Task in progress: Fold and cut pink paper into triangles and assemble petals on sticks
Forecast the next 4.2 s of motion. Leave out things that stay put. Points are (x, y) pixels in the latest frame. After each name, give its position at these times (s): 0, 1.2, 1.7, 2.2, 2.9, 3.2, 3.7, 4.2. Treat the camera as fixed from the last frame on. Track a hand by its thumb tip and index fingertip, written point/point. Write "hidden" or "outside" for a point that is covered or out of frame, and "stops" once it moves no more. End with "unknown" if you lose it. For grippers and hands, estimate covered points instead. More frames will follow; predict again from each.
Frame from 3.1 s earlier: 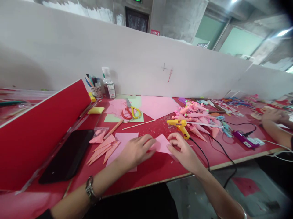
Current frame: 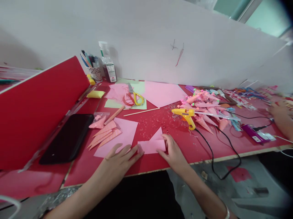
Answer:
folded pink origami paper: (153, 144) (154, 144) (152, 140) (163, 142) (163, 144) stops
small pink paper strip: hidden hidden hidden hidden hidden hidden (170, 142) (176, 144)
left hand: (127, 159)/(143, 152) (120, 159)/(139, 154) (139, 152)/(149, 149) (151, 141)/(153, 138) (154, 138)/(159, 131) (154, 138)/(159, 132) (162, 137)/(158, 133) (168, 144)/(160, 128)
right hand: (159, 148)/(160, 139) (168, 152)/(163, 141) (161, 143)/(157, 146) (170, 131)/(163, 133) (168, 135)/(165, 135) (172, 137)/(167, 138) (172, 142)/(169, 138) (179, 146)/(174, 145)

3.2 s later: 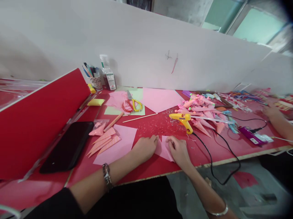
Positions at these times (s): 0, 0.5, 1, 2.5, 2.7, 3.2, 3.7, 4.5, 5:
folded pink origami paper: (162, 149) (163, 149) (163, 150) (155, 148) (158, 149) (157, 147) (163, 149) (149, 156) (149, 149)
small pink paper strip: hidden (169, 147) (175, 149) (124, 99) stops
left hand: (153, 143)/(158, 136) (160, 142)/(157, 138) (167, 149)/(159, 133) (161, 147)/(157, 138) (161, 151)/(159, 130) (152, 152)/(159, 129) (149, 146)/(158, 151) (135, 163)/(144, 158) (139, 154)/(136, 158)
right hand: (170, 142)/(166, 142) (170, 147)/(167, 143) (177, 150)/(172, 150) (128, 95)/(128, 91) (131, 96)/(130, 92) (165, 135)/(161, 124) (169, 161)/(159, 150) (161, 161)/(156, 160) (159, 149)/(161, 154)

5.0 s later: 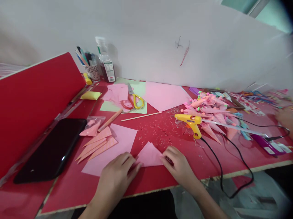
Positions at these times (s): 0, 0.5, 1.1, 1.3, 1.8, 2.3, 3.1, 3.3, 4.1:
folded pink origami paper: (150, 156) (149, 156) (148, 156) (149, 156) (150, 155) (148, 157) (152, 156) (151, 156) (144, 149)
left hand: (138, 162)/(134, 166) (136, 157)/(132, 165) (131, 159)/(134, 156) (126, 162)/(141, 157) (130, 163)/(141, 157) (128, 163)/(139, 156) (132, 170)/(149, 165) (120, 174)/(141, 167) (115, 185)/(129, 169)
right hand: (162, 157)/(164, 162) (160, 152)/(166, 160) (161, 151)/(165, 159) (161, 151)/(165, 159) (144, 176)/(136, 169) (153, 178)/(147, 168) (177, 170)/(169, 162) (177, 170)/(169, 162) (157, 162)/(161, 136)

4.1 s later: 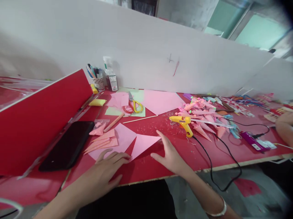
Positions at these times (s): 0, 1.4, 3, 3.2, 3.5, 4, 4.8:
folded pink origami paper: (143, 144) (131, 125) (131, 121) (133, 122) (135, 122) (135, 123) (137, 124)
left hand: (119, 173)/(131, 161) (134, 129)/(129, 112) unknown
right hand: (154, 154)/(157, 133) (141, 126)/(141, 126) (138, 128)/(138, 128) (137, 128)/(136, 131) (137, 127)/(136, 128) (137, 128)/(136, 128) (136, 131)/(135, 129)

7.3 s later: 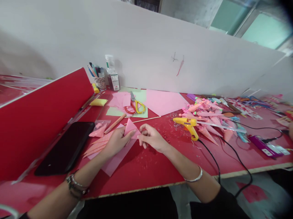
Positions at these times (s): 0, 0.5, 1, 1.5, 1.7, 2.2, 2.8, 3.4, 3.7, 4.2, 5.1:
folded pink origami paper: (132, 130) (131, 135) (133, 138) (138, 134) (140, 132) (137, 129) (140, 132) (139, 133) (139, 132) (140, 127) (141, 134)
left hand: (136, 131)/(128, 141) (136, 132)/(127, 138) (137, 132)/(127, 140) (139, 134)/(133, 141) (137, 131)/(132, 142) (134, 129)/(126, 144) (135, 131)/(129, 144) (138, 131)/(130, 146) (136, 128)/(129, 142) (137, 131)/(133, 145) (142, 142)/(142, 150)
right hand: (137, 136)/(140, 133) (136, 140)/(139, 142) (136, 139)/(136, 143) (139, 133)/(139, 139) (142, 129)/(142, 137) (141, 137)/(139, 132) (141, 133)/(142, 133) (142, 132)/(144, 122) (143, 132)/(144, 120) (141, 131)/(141, 134) (138, 137)/(141, 140)

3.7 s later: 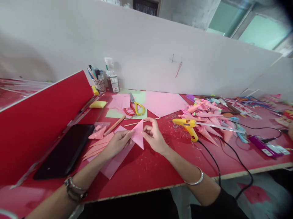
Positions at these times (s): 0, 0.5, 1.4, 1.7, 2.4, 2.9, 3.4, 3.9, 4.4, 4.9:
folded pink origami paper: (139, 134) (139, 129) (141, 136) (141, 141) (143, 136) (136, 130) (136, 134) (138, 134) (144, 128) (143, 126)
left hand: (135, 130)/(129, 144) (136, 133)/(133, 146) (142, 144)/(142, 152) (143, 148)/(144, 155) (140, 138)/(134, 153) (137, 133)/(135, 142) (141, 140)/(137, 148) (140, 142)/(140, 149) (141, 157)/(130, 173) (138, 173)/(126, 184)
right hand: (142, 133)/(143, 122) (141, 133)/(141, 136) (137, 139)/(141, 142) (140, 133)/(144, 144) (145, 127)/(144, 138) (138, 136)/(140, 141) (139, 137)/(141, 145) (141, 136)/(142, 145) (142, 131)/(141, 132) (131, 146)/(128, 128)

